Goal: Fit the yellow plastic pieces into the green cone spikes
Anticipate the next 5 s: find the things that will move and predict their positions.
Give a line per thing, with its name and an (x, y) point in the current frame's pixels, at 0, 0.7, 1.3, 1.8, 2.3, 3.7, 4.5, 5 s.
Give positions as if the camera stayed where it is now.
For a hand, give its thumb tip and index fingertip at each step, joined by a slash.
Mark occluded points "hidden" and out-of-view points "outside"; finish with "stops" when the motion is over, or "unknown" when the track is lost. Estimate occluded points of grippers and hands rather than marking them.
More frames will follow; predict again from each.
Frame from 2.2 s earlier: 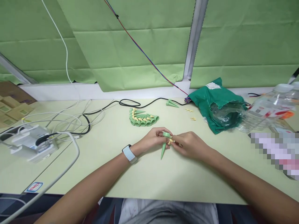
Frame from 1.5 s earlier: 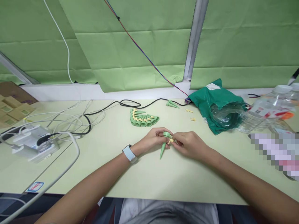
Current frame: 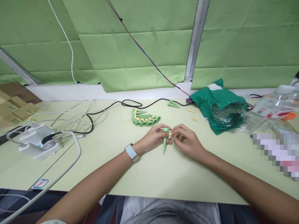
green cone spike: (165, 139) (165, 139) (165, 139) (166, 140) (169, 140) (163, 133) (167, 142) (165, 130)
small yellow plastic piece: (171, 134) (175, 135) (196, 123) stops
small yellow plastic piece: hidden hidden (171, 135) (171, 135) (174, 135) (193, 118) (190, 110) (189, 112)
left hand: (171, 136)/(172, 130) (171, 135)/(172, 130) (171, 135)/(172, 131) (172, 135)/(172, 131) (174, 136)/(172, 132) (165, 127)/(161, 125) (173, 137)/(168, 135) (169, 130)/(163, 126)
right hand: (173, 138)/(171, 138) (177, 137)/(176, 137) (199, 124)/(198, 124) (198, 121)/(197, 121) (172, 140)/(173, 139) (190, 118)/(190, 122) (192, 110)/(190, 107) (169, 134)/(168, 131)

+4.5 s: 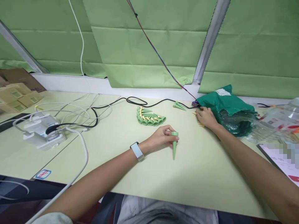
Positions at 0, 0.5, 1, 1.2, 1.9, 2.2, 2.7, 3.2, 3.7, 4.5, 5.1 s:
green cone spike: (175, 143) (173, 131) (177, 115) (178, 108) stops
green cone spike: (160, 118) (160, 118) (160, 118) (160, 118) (161, 118) (167, 119) (176, 134) (172, 129) (173, 136) (182, 137) (178, 134)
small yellow plastic piece: hidden hidden hidden hidden hidden hidden hidden (176, 134) (178, 138) (178, 140) (178, 141)
left hand: (181, 139)/(175, 136) (177, 131)/(170, 127) (174, 133)/(172, 123) (173, 134)/(173, 129) (175, 139)/(176, 138) (174, 138)/(175, 137) (175, 136)/(182, 130) (178, 135)/(178, 129) (180, 136)/(177, 137) (184, 142)/(184, 145) (180, 140)/(178, 144)
right hand: (198, 113)/(196, 110) (176, 135)/(174, 132) (181, 116)/(179, 115) (182, 110)/(181, 110) (166, 121)/(160, 117) (173, 120)/(168, 118) (179, 133)/(178, 131) (178, 132)/(178, 137) (178, 136)/(177, 140) (184, 146)/(181, 150) (178, 142)/(181, 151)

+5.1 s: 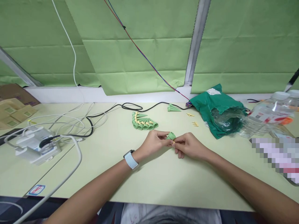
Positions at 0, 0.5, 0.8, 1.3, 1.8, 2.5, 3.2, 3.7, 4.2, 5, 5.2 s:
small yellow plastic piece: (173, 143) (174, 136) (174, 138) (174, 137) (176, 138) (175, 135) (174, 136) (174, 135) (175, 137) (197, 125) (196, 124)
left hand: (174, 142)/(172, 146) (174, 135)/(166, 141) (172, 137)/(169, 141) (173, 135)/(171, 139) (176, 138)/(176, 139) (173, 133)/(169, 138) (172, 133)/(170, 138) (173, 134)/(168, 138) (172, 132)/(169, 136) (170, 131)/(169, 133) (170, 132)/(170, 133)
right hand: (173, 144)/(176, 153) (175, 138)/(174, 142) (174, 139)/(175, 144) (174, 138)/(173, 142) (174, 140)/(177, 145) (173, 138)/(173, 135) (173, 136)/(173, 137) (175, 137)/(172, 137) (175, 136)/(174, 137) (201, 128)/(199, 129) (201, 127)/(200, 127)

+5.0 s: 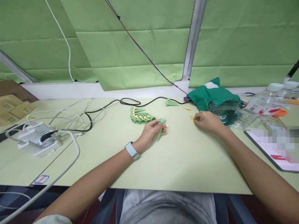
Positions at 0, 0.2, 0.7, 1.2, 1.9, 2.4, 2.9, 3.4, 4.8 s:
green cone spike: (161, 128) (161, 128) (163, 129) (168, 131) (168, 131) (168, 132) (166, 131) (169, 135) (165, 122)
small yellow plastic piece: (167, 126) (167, 126) (169, 128) (172, 126) (173, 127) (174, 127) (177, 125) (190, 109) (187, 109)
left hand: (166, 124)/(166, 126) (166, 125)/(166, 126) (169, 127)/(164, 130) (171, 129)/(168, 124) (171, 127)/(167, 128) (171, 129)/(167, 126) (169, 126)/(164, 126) (173, 131)/(168, 129) (168, 127)/(162, 119)
right hand: (197, 121)/(196, 122) (197, 121)/(196, 121) (170, 129)/(168, 129) (170, 128)/(172, 130) (171, 129)/(174, 134) (173, 127)/(176, 133) (175, 125)/(176, 125) (190, 108)/(191, 107) (171, 123)/(169, 123)

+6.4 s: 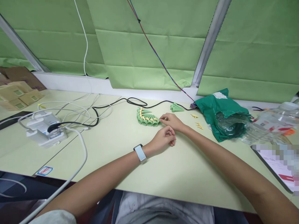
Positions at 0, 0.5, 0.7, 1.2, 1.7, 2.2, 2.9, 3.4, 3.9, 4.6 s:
green cone spike: (156, 120) (165, 120) (163, 120) (172, 130) (169, 130) (169, 133) (169, 132) (170, 131) stops
small yellow plastic piece: hidden hidden (164, 118) (177, 127) (174, 129) (174, 132) (172, 130) (172, 131) (173, 133) (175, 134)
left hand: (177, 138)/(175, 135) (175, 138)/(174, 134) (175, 137)/(174, 134) (175, 128)/(170, 126) (175, 129)/(167, 131) (175, 132)/(173, 133) (176, 131)/(172, 133) (175, 131)/(173, 134) (175, 133)/(173, 136) (175, 133)/(172, 137)
right hand: (160, 120)/(159, 121) (169, 121)/(165, 114) (165, 121)/(163, 119) (174, 127)/(175, 127) (174, 129)/(172, 130) (175, 133)/(174, 137) (175, 133)/(175, 137) (174, 133)/(173, 136) (174, 135)/(173, 137) (175, 135)/(177, 139)

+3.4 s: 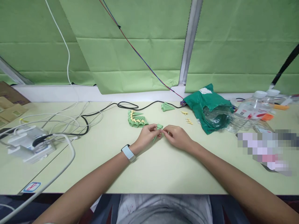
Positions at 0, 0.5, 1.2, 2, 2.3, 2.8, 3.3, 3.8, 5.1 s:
small yellow plastic piece: (162, 131) (163, 133) (165, 133) (164, 131) (164, 131) (165, 131) (164, 131) (163, 132) (179, 117)
right hand: (164, 132)/(163, 135) (164, 134)/(164, 136) (165, 133)/(168, 137) (164, 134)/(164, 133) (165, 133)/(164, 132) (165, 131)/(165, 131) (164, 132)/(163, 131) (164, 132)/(163, 131) (177, 118)/(177, 118)

